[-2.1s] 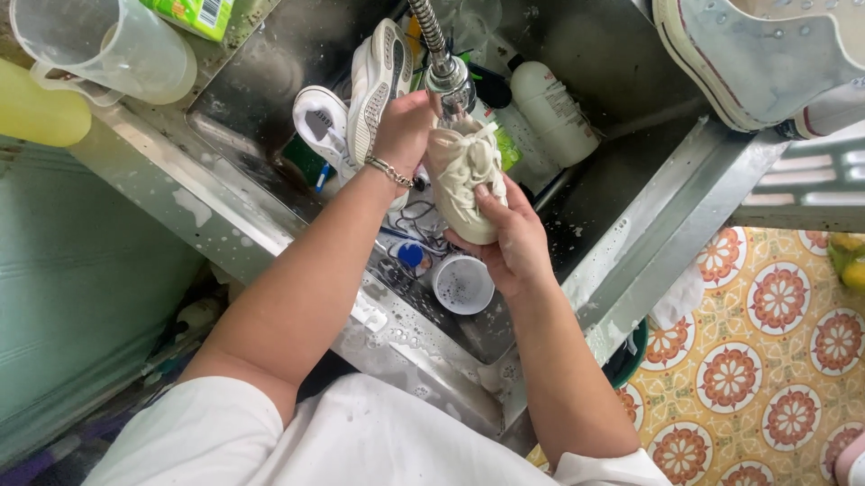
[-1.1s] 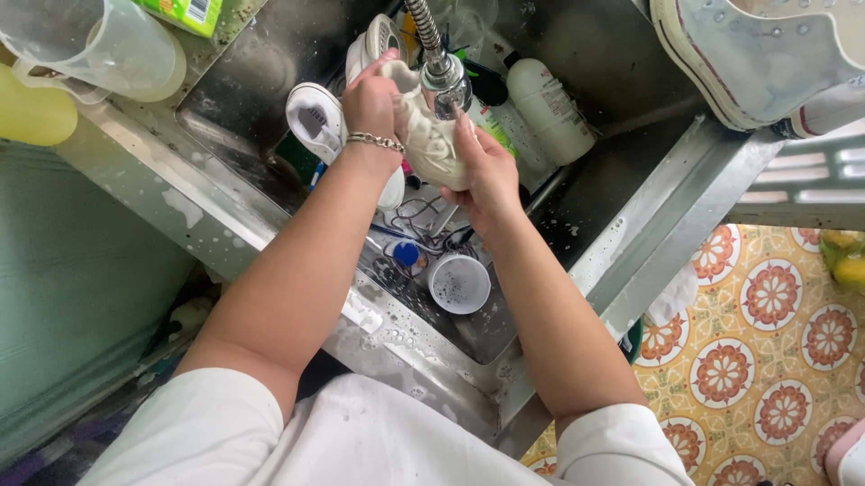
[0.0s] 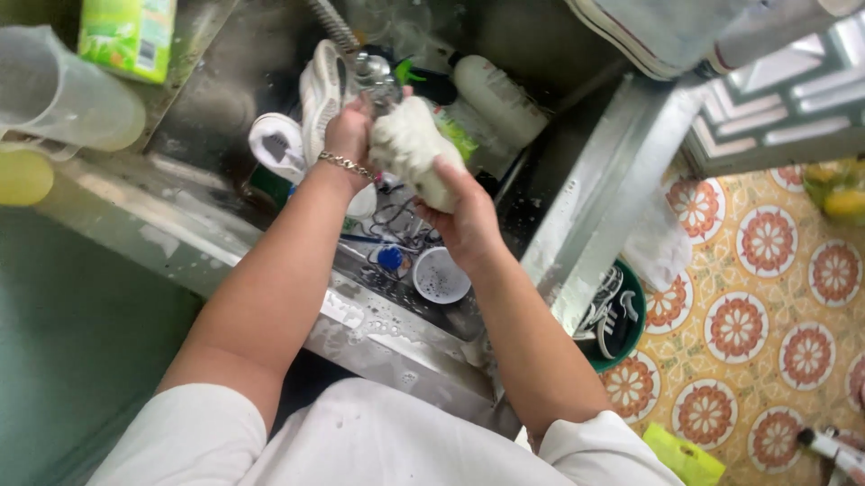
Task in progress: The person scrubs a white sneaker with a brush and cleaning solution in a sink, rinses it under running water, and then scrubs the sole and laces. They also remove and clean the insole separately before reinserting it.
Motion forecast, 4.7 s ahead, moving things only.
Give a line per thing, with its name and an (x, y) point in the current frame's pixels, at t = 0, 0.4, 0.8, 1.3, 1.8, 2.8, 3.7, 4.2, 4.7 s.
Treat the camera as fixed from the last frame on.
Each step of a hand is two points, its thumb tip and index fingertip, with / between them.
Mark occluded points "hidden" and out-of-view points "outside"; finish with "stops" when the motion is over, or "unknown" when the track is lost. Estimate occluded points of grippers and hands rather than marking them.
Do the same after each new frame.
small cream sneaker: (414, 149) (440, 157) (696, 235) (557, 219) (551, 211) hidden hidden hidden hidden
white sneaker with grey-patterned sole: (320, 92) (320, 92) (320, 92) (320, 92) (320, 92) (320, 92) (334, 104) (414, 146) (477, 137)
left hand: (389, 127)/(402, 90) (356, 152)/(357, 135) (380, 151)/(374, 140) (596, 249)/(545, 160) (589, 245)/(541, 161) (409, 187)/(404, 180) (356, 149)/(333, 129) (307, 37)/(294, 33) unknown
right hand: (436, 161)/(432, 158) (422, 219)/(467, 161) (674, 274)/(706, 264) (562, 235)/(572, 239) (561, 222)/(566, 223) (517, 209)/(523, 198) (403, 190)/(402, 141) (390, 178)/(431, 130) (456, 146)/(505, 132)

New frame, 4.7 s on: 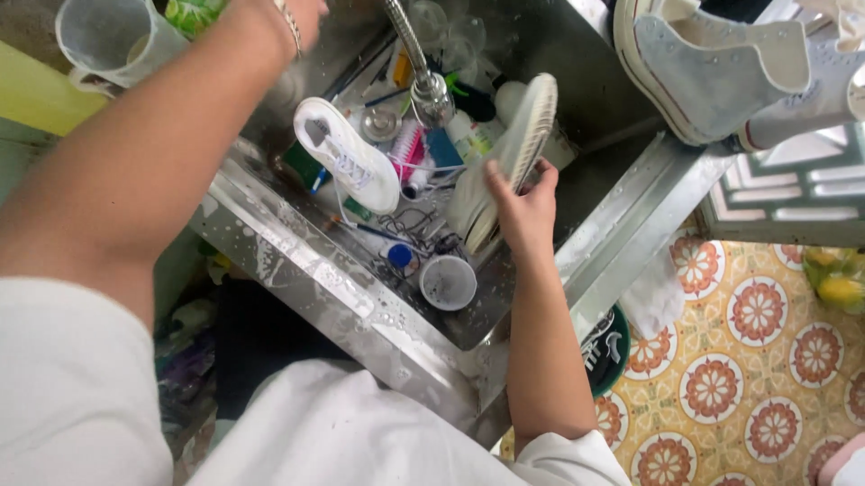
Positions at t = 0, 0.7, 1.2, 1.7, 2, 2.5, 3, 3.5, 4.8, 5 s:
white sneaker with grey-patterned sole: (506, 159) (409, 195) (315, 219) (286, 210) (286, 213) (300, 230) (380, 312) (436, 330) (424, 320) (417, 331)
white scrub brush with grey handle: hidden hidden (460, 206) (476, 183) (518, 165) (524, 213) (533, 285) (432, 345) (380, 362) (450, 314)
right hand: (485, 165)/(533, 160) (515, 190)/(484, 193) (454, 212)/(469, 215) (466, 188)/(468, 198) (503, 176)/(504, 177) (453, 280)/(456, 276) (528, 303)/(534, 279) (437, 339)/(450, 333) (399, 339)/(415, 363) (441, 317)/(454, 330)

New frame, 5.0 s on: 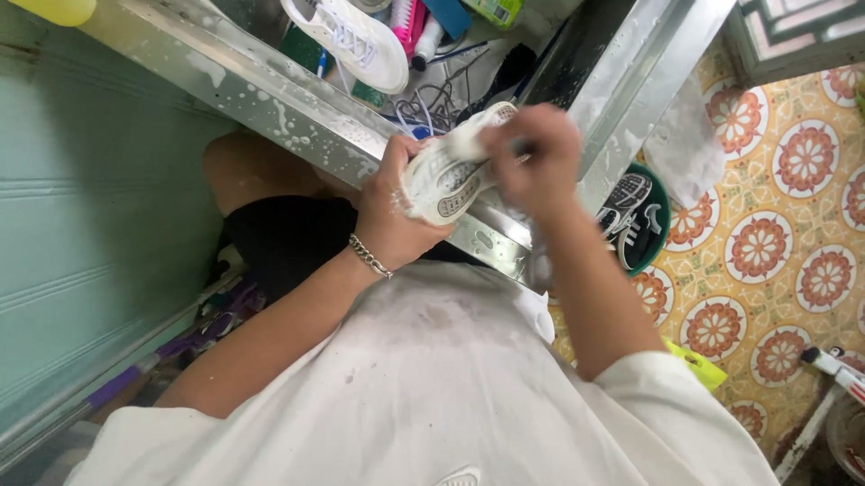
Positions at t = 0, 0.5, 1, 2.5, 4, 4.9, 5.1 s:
white sneaker with grey-patterned sole: (453, 169) (457, 161) (453, 160) (384, 209) (377, 196) (417, 146) (417, 136)
white scrub brush with grey handle: (484, 143) (488, 175) (429, 219) (467, 126) (473, 173) (462, 165) (429, 221)
left hand: (452, 202)/(423, 153) (447, 200)/(412, 152) (453, 198)/(400, 153) (380, 254)/(324, 246) (376, 247)/(308, 220) (423, 258)/(398, 208) (415, 216)/(388, 165)
right hand: (476, 144)/(492, 165) (479, 180)/(491, 198) (442, 197)/(454, 220) (454, 143)/(457, 135) (467, 192)/(472, 188) (465, 176)/(469, 170) (442, 212)/(444, 213)

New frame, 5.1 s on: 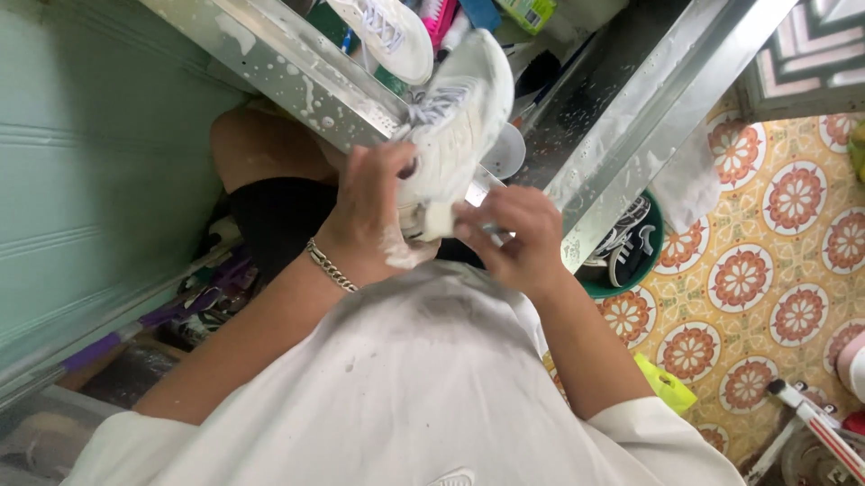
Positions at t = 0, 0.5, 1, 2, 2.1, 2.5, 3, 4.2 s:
white sneaker with grey-patterned sole: (453, 132) (457, 137) (449, 129) (444, 123) (444, 123) (453, 131) (463, 142) (444, 147)
white scrub brush with grey handle: (450, 220) (508, 166) (477, 214) (467, 230) (455, 237) (507, 164) (575, 142) (521, 88)
left hand: (438, 213)/(421, 159) (435, 235)/(431, 148) (430, 254)/(446, 156) (458, 249)/(468, 154) (456, 246)/(463, 150) (437, 239)/(460, 154) (390, 231)/(414, 222) (406, 188)/(414, 163)
right hand: (465, 212)/(466, 213) (492, 182)/(498, 196) (471, 205)/(484, 225) (466, 222)/(481, 230) (460, 232)/(468, 237) (494, 184)/(497, 199) (589, 145)/(577, 132) (431, 170)/(432, 168)

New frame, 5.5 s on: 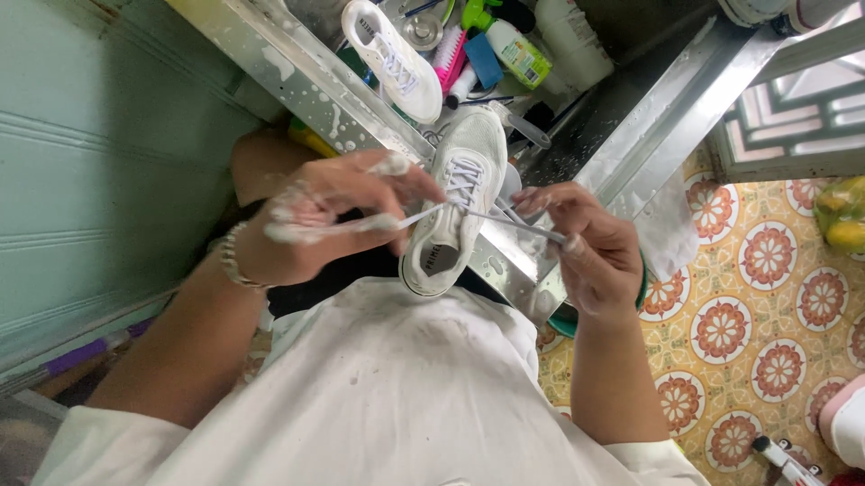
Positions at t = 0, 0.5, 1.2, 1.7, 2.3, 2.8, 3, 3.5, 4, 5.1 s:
white sneaker with grey-patterned sole: (457, 200) (475, 204) (473, 193) (480, 193) (469, 200) (465, 201) (471, 203) (478, 195) (481, 199) (467, 184)
left hand: (403, 234)/(401, 243) (463, 218)/(480, 214) (471, 227)/(463, 213) (461, 200)/(458, 202) (461, 195)/(448, 191) (373, 152)/(362, 156) (452, 198)/(441, 191) (481, 212)/(469, 212) (460, 187)/(465, 202) (427, 264)/(421, 267)
right hand: (563, 235)/(553, 256) (489, 199)/(487, 196) (487, 203)/(492, 191) (448, 244)/(461, 238) (460, 226)/(463, 227) (551, 214)/(551, 217) (506, 198)/(509, 183) (486, 201)/(484, 198) (468, 208)/(457, 223) (483, 195)/(481, 206)

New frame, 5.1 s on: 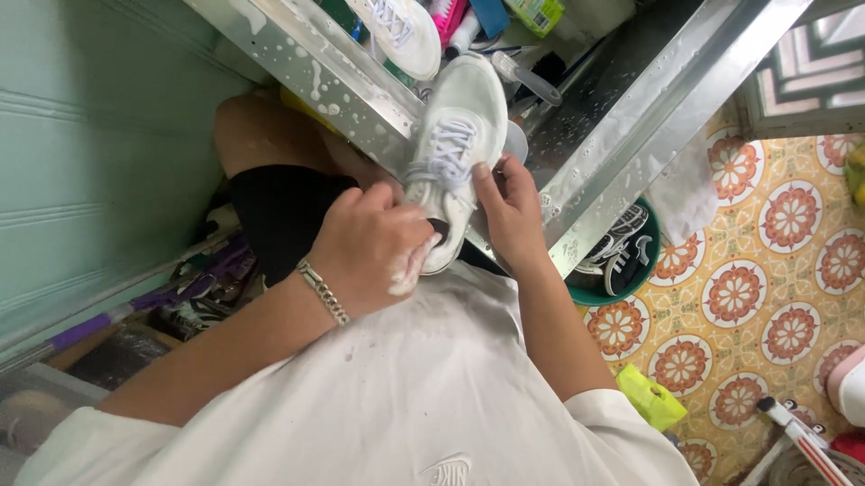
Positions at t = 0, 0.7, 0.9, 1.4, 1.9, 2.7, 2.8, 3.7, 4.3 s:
white sneaker with grey-patterned sole: (456, 159) (529, 141) (534, 155) (539, 112) (541, 78) (493, 22) (471, 53) (484, 43) (484, 43)
white insole with black lettering: hidden hidden hidden hidden hidden (394, 1) outside outside outside
spray bottle with green trigger: (534, 12) (534, 12) (534, 12) (534, 12) (534, 12) (534, 12) (534, 12) (546, 3) (521, 88)
left hand: (422, 242)/(417, 246) (452, 144)/(447, 129) (455, 149)/(446, 138) (441, 158)/(450, 128) (438, 117)/(445, 105) (358, 73)/(364, 66) (365, 57)/(364, 45) (369, 70)/(363, 32) (377, 69)/(361, 11)
right hand: (484, 165)/(482, 175) (453, 187)/(483, 139) (449, 184)/(485, 134) (455, 173)/(479, 132) (474, 150)/(514, 104) (488, 52)/(514, 43) (468, 48)/(492, 58) outside (500, 66)/(534, 14)

